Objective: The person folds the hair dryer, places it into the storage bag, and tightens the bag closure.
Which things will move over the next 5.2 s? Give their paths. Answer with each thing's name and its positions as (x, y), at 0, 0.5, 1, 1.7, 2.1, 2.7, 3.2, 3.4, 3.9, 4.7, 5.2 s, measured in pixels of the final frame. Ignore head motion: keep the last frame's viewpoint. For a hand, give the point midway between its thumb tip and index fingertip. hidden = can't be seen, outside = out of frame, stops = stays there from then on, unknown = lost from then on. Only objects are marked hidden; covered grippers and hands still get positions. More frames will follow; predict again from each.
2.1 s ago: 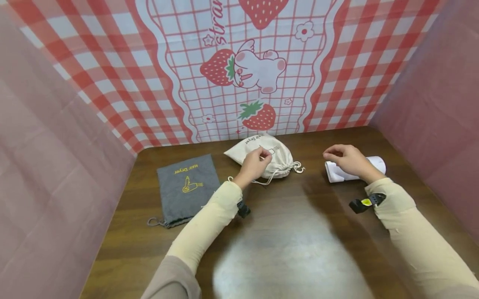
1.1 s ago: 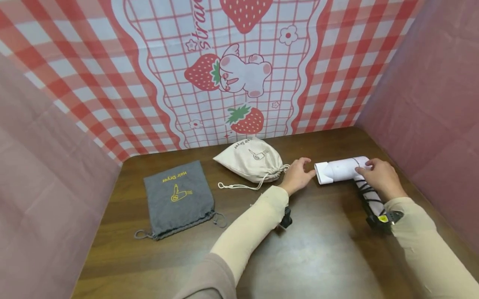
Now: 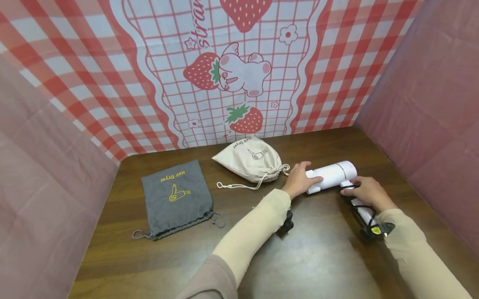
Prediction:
white hair dryer with black cord: (338, 175) (334, 176) (331, 174) (312, 164) (295, 166) (275, 173) (258, 177) (253, 175) (236, 177) (225, 184) (228, 185)
left hand: (320, 170) (322, 177) (320, 175) (302, 167) (288, 167) (274, 174) (263, 179) (256, 176) (243, 180) (234, 185) (235, 185)
right hand: (349, 187) (351, 199) (348, 198) (332, 183) (319, 182) (301, 186) (285, 189) (281, 188) (272, 187) (261, 200) (264, 201)

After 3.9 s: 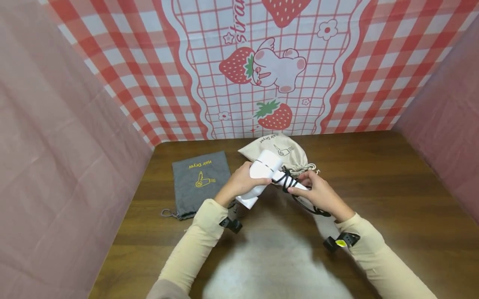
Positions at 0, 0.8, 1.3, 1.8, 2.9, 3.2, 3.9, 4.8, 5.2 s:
white hair dryer with black cord: (266, 169) (256, 175) (258, 177) (257, 175) (263, 179) (264, 177) (267, 181) stops
left hand: (268, 175) (259, 179) (260, 179) (259, 177) (264, 176) (265, 176) (266, 175) (262, 172) (262, 173)
right hand: (297, 184) (285, 197) (288, 197) (286, 196) (285, 190) (286, 190) (285, 186) (273, 196) (272, 196)

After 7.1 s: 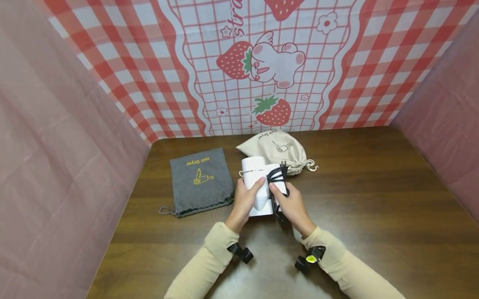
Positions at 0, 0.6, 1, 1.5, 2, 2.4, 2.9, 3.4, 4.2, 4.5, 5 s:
white hair dryer with black cord: (262, 184) (267, 184) (271, 186) (275, 186) (280, 186) (280, 188) (281, 189) (283, 189) (281, 193) (277, 196) (275, 198)
gray drawstring storage bag: (201, 181) (201, 181) (201, 181) (201, 181) (201, 181) (202, 180) (203, 180) (204, 179) (208, 185) (211, 187) (214, 185)
left hand: (261, 177) (264, 180) (261, 181) (246, 184) (235, 197) (231, 200) (231, 196) (232, 189) (236, 186) (241, 183) (240, 178)
right hand: (277, 186) (284, 185) (287, 185) (293, 186) (298, 186) (298, 187) (299, 189) (301, 189) (298, 192) (295, 194) (294, 195)

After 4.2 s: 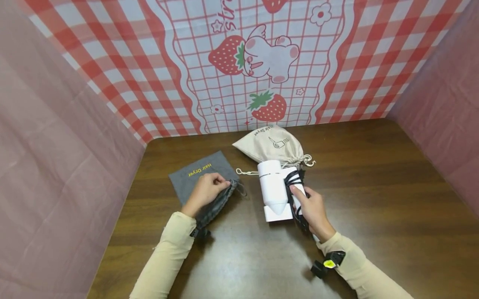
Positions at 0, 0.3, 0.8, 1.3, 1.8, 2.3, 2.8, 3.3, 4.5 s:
white hair dryer with black cord: (278, 190) (274, 193) (272, 195) (270, 204) (263, 207) (268, 203) (266, 212) (264, 215) (267, 216)
gray drawstring storage bag: (204, 184) (207, 186) (210, 184) (216, 188) (220, 190) (229, 192) (232, 193) (239, 170) (243, 179)
left hand: (233, 184) (237, 181) (236, 176) (243, 169) (250, 170) (254, 172) (264, 171) (273, 181) (274, 192)
right hand: (296, 188) (292, 191) (291, 192) (288, 197) (282, 198) (284, 195) (275, 204) (273, 202) (281, 205)

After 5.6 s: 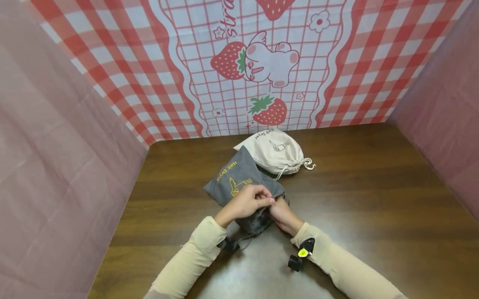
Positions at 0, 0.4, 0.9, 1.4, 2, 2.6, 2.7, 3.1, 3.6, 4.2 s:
white hair dryer with black cord: hidden hidden hidden hidden (262, 214) (256, 216) (257, 217) (255, 219) stops
left hand: (276, 200) (273, 199) (275, 201) (268, 205) (253, 210) (232, 214) stops
right hand: (262, 197) (276, 206) (278, 196) (285, 193) (294, 194) (289, 196) (289, 197) (285, 200) (283, 203) (281, 206)

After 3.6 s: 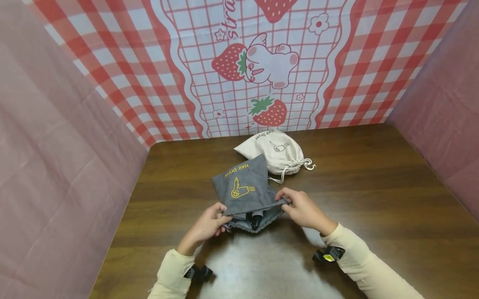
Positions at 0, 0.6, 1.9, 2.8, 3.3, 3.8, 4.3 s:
left hand: (234, 216) (235, 216) (218, 242) (206, 213) (206, 209) (211, 204) (211, 198)
right hand: (284, 203) (282, 206) (296, 213) (304, 198) (304, 200) (305, 202) (300, 198)

